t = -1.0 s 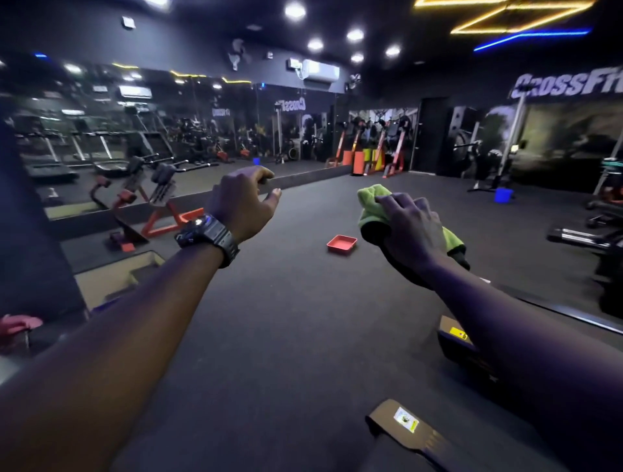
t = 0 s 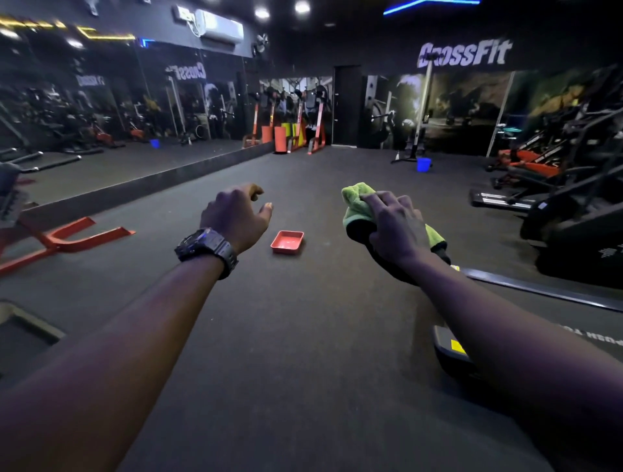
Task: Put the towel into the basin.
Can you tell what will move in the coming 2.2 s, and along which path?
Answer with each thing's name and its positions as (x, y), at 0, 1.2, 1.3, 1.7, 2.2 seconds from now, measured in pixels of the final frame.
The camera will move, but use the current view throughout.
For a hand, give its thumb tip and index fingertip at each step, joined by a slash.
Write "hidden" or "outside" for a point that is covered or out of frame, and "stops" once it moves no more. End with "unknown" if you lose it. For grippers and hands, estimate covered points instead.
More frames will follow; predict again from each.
green and black towel: (366, 216) (318, 168) (315, 169) (297, 177) (286, 218)
left hand: (273, 200)/(263, 184) (290, 157)/(285, 154) (289, 160)/(283, 157) (273, 169)/(268, 169) (266, 205)/(262, 205)
right hand: (374, 225)/(363, 193) (321, 170)/(316, 162) (319, 172)/(313, 164) (301, 179)/(294, 174) (287, 222)/(283, 217)

